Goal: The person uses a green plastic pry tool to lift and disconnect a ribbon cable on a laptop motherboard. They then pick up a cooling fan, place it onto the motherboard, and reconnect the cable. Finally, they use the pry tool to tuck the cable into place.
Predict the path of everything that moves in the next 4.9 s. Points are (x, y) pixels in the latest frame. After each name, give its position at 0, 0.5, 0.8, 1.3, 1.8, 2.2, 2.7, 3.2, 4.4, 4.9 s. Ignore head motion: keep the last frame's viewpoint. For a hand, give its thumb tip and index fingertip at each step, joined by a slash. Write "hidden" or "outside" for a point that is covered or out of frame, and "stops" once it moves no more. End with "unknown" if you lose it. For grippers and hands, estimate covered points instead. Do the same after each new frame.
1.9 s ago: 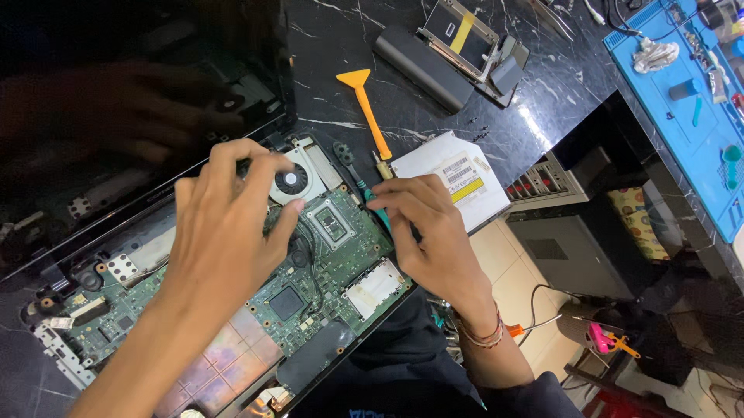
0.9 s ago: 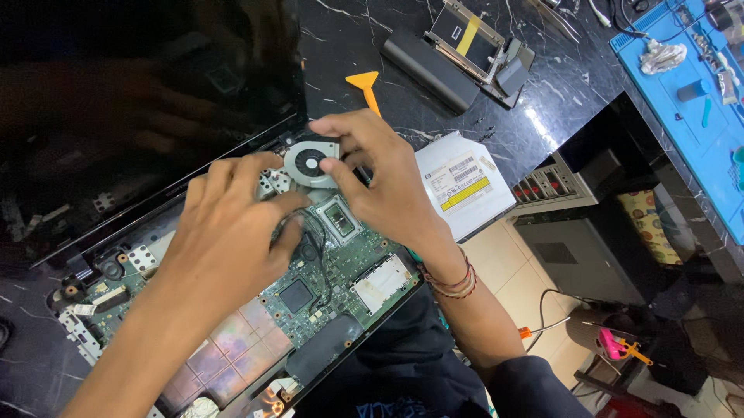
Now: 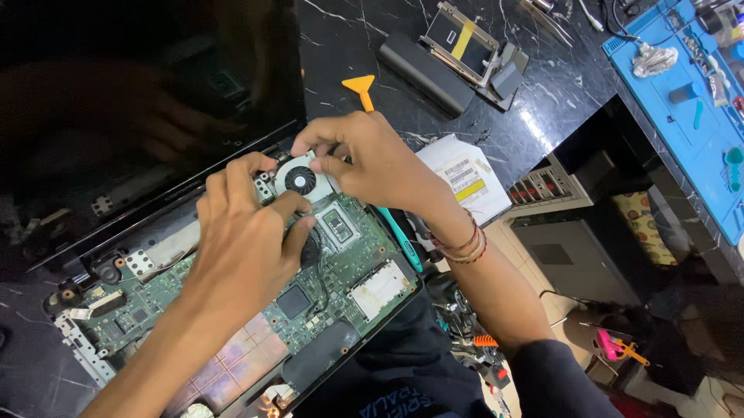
left hand: (303, 224)/(301, 210) (350, 280)/(306, 215) (352, 321)/(299, 205) (348, 311)/(301, 213) (351, 306)/(304, 219) (312, 237)/(292, 177) (266, 194)/(278, 179) (253, 187)/(274, 171) (266, 192)/(279, 181) (265, 185)/(277, 177)
right hand: (314, 164)/(298, 159) (317, 156)/(295, 154) (313, 160)/(299, 157) (304, 169)/(292, 159) (303, 168)/(292, 157) (300, 165)/(293, 159) (304, 167)/(291, 162) (308, 165)/(287, 162) (298, 155)/(289, 161) (302, 192)/(290, 165)

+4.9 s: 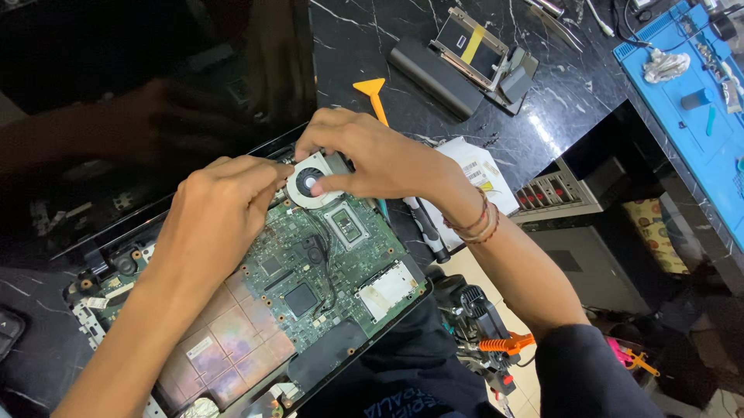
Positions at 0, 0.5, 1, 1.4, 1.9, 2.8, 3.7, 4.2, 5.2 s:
left hand: (276, 184)/(288, 177) (279, 181)/(289, 169) (281, 184)/(291, 177) (284, 189)/(287, 175) (288, 196)/(288, 178) (294, 211)/(287, 180) (293, 211)/(295, 182) (307, 209)/(298, 171) (303, 210)/(304, 173)
right hand: (312, 191)/(301, 165) (305, 164)/(303, 162) (306, 169)/(306, 168) (309, 171)/(313, 168) (311, 172)/(312, 171) (328, 191)/(311, 165) (342, 186)/(306, 162) (349, 217)/(313, 167) (346, 193)/(317, 158)

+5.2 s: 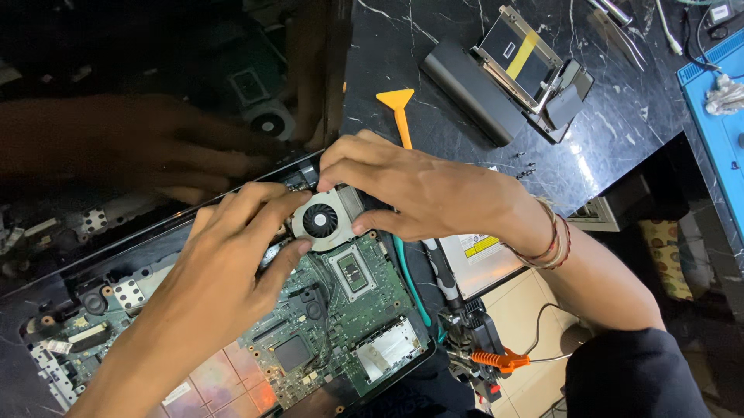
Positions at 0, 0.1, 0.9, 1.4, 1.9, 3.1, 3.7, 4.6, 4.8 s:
left hand: (303, 248)/(309, 202) (306, 249)/(313, 207) (298, 247)/(314, 206) (302, 248)/(312, 211) (300, 246)/(315, 208) (291, 240)/(313, 204) (279, 243)/(289, 199) (279, 246)/(278, 229) (279, 248)/(285, 216)
right hand: (355, 232)/(325, 192) (354, 233)/(327, 196) (355, 238)/(326, 198) (354, 231)/(326, 202) (357, 230)/(330, 200) (361, 230)/(328, 201) (346, 239)/(315, 205) stops

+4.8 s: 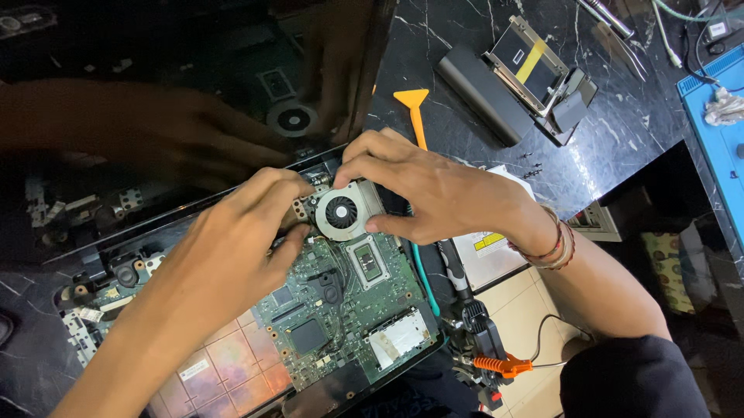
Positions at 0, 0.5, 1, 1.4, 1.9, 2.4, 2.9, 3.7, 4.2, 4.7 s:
green and black toothbrush-like tool: (415, 247) (415, 247) (415, 247) (415, 247) (415, 247) (415, 247) (415, 247) (415, 247) (417, 244) (418, 265)
left hand: (301, 232)/(307, 203) (297, 235)/(302, 196) (301, 237)/(309, 207) (298, 237)/(297, 211) (299, 235)/(299, 213) (289, 197)/(301, 197) (307, 238)/(318, 223) (397, 261)/(410, 240) (392, 270)/(415, 261) (314, 314)/(322, 284)
right hand: (366, 226)/(339, 190) (365, 226)/(337, 188) (367, 228)/(343, 187) (365, 231)/(346, 188) (360, 229)/(341, 194) (374, 239)/(358, 214) (388, 272)/(391, 259) (431, 287)/(429, 260) (427, 300)/(432, 265) (457, 298)/(438, 272)

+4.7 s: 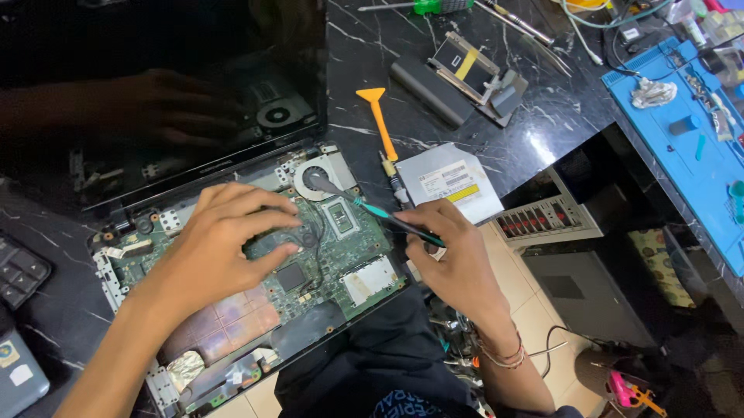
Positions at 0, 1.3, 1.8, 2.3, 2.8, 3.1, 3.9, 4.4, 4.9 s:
green and black toothbrush-like tool: (379, 212) (366, 189) (363, 190) (361, 186) (372, 175) (367, 175) (370, 173) (377, 186) (370, 183)
left hand: (295, 253)/(301, 229) (229, 195)/(247, 170) (288, 216)/(295, 192) (287, 200)/(300, 183) (288, 203)/(296, 186) (290, 204)/(310, 179) (291, 203)/(304, 181) (290, 205)/(306, 177) (288, 205)/(300, 180)
right hand: (413, 236)/(395, 216) (387, 205)/(377, 196) (386, 202)/(378, 197) (383, 199)/(377, 191) (399, 183)/(391, 184) (394, 184)/(388, 183) (396, 181)/(391, 180) (404, 194)/(401, 195) (378, 194)/(377, 181)

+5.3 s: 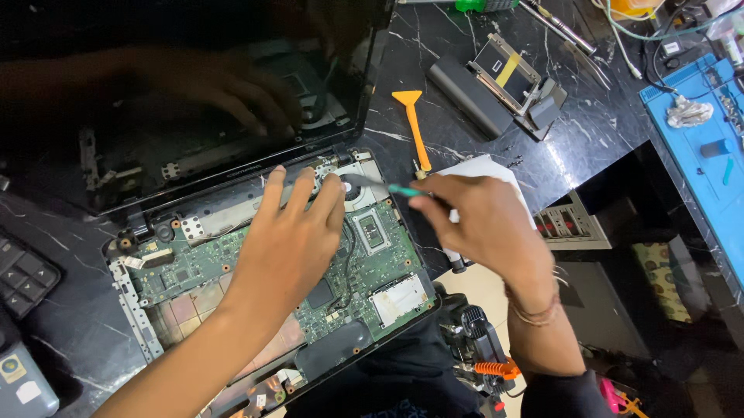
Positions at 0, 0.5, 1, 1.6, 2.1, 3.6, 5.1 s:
green and black toothbrush-like tool: (407, 192) (404, 188) (420, 186) (406, 182) (420, 179) (407, 188) (406, 188)
left hand: (321, 211)/(330, 192) (324, 216)/(344, 186) (322, 222)/(330, 189) (324, 220)/(345, 184) (324, 218)/(336, 185) stops
right hand: (412, 202)/(410, 188) (412, 198)/(411, 188) (427, 193)/(431, 188) (415, 192)/(414, 182) (424, 187)/(441, 185) (413, 196)/(422, 196) (413, 197)/(424, 206)

